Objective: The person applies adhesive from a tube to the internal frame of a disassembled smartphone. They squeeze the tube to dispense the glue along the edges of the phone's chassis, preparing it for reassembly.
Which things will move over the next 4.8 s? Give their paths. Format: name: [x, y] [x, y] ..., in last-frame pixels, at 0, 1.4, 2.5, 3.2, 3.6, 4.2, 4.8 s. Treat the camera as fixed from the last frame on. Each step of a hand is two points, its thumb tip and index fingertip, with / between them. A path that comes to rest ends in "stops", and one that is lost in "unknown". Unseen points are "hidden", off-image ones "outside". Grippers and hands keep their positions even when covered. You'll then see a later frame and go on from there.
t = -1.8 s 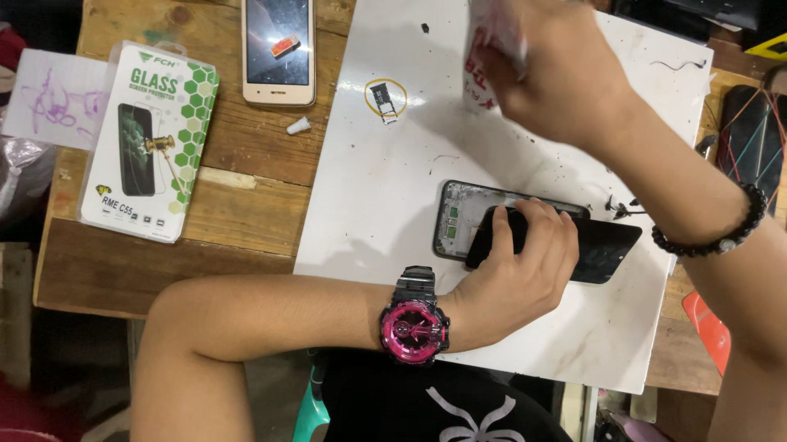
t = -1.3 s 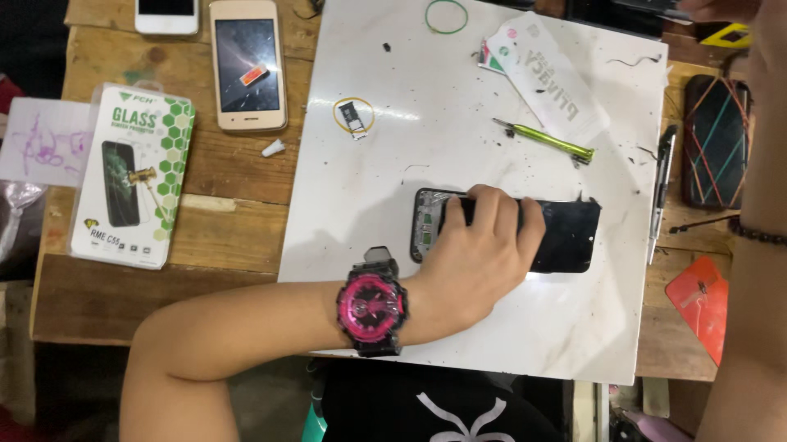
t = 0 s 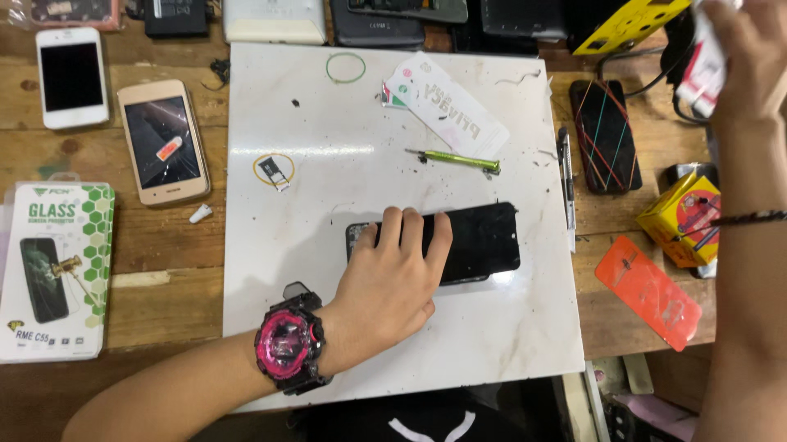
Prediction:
red and white adhesive tube: [708, 59] [744, 4] [640, 18] [333, 186] [331, 213] stops
black phone screen panel: [445, 246] [449, 252] [460, 255] [431, 244] stops
left hand: [423, 300]/[434, 219] [427, 306]/[441, 224] [439, 278]/[449, 225] [446, 266]/[436, 222] stops
right hand: [709, 31]/[704, 27] outside [645, 21]/[633, 23] [327, 216]/[323, 203] [327, 240]/[339, 227] [325, 236]/[328, 222] [326, 233]/[330, 221]

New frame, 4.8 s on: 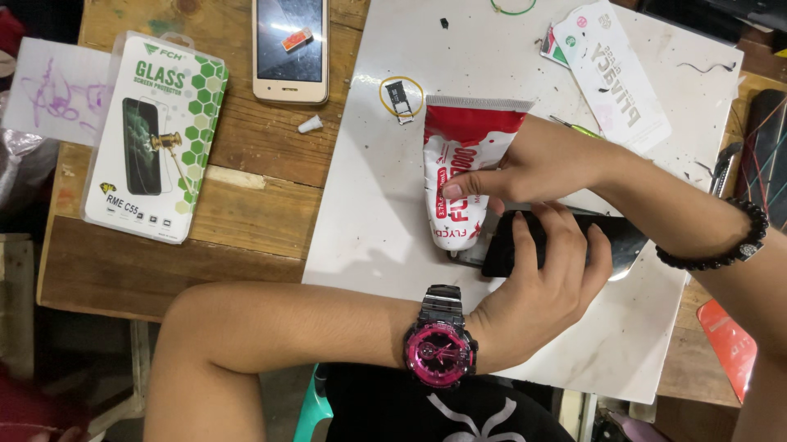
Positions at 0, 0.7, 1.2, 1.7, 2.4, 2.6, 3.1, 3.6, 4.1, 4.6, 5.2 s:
red and white adhesive tube: [467, 168] [473, 163] [483, 149] [486, 156] [485, 159] [488, 156] [491, 143] [498, 132] [492, 143] [501, 128] [508, 116]
right hand: [452, 195]/[452, 180] [455, 186]/[455, 175] [464, 172]/[465, 164] [469, 182]/[471, 174] [465, 183]/[472, 176] [465, 178]/[467, 168] [470, 170]/[469, 162] [474, 160]/[472, 150] [470, 170]/[469, 164] [475, 158]/[475, 149] [480, 140]/[478, 132]

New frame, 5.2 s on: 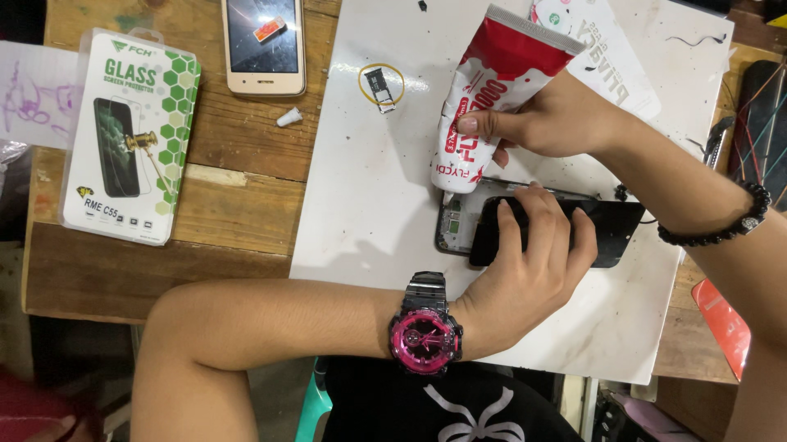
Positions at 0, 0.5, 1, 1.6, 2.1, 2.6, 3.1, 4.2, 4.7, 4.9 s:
red and white adhesive tube: [492, 98] [501, 81] [508, 66] [514, 63] [519, 65] [519, 66] [508, 72] [500, 82] [484, 109] [521, 66]
right hand: [464, 124]/[463, 116] [468, 108]/[470, 103] [479, 92]/[477, 79] [485, 87]/[485, 81] [491, 88]/[491, 75] [490, 87]/[490, 72] [482, 91]/[479, 73] [472, 105]/[471, 101] [459, 136]/[457, 127] [501, 80]/[502, 76]

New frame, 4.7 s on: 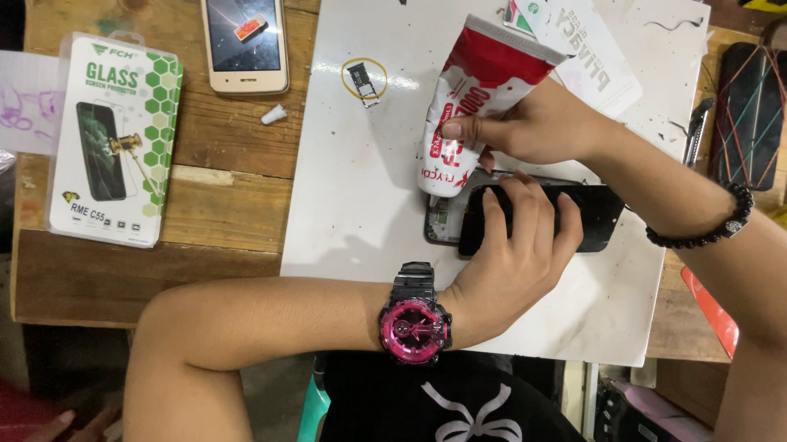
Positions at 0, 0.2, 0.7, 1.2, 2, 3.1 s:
red and white adhesive tube: [473, 104] [508, 61] [732, 9] [766, 60] [741, 85] [755, 37]
black phone screen panel: [544, 219] [546, 222] [551, 233] [547, 249] [550, 239] [556, 260]
left hand: [543, 239]/[554, 191] [543, 240]/[554, 192] [505, 265]/[560, 195] [489, 272]/[549, 198] [480, 256]/[536, 184] [473, 81]/[509, 56]
right hand: [449, 132]/[448, 123] [489, 75]/[491, 71] outside/[738, 9] [725, 60]/[729, 59] [709, 79]/[715, 72] [705, 54]/[712, 51]

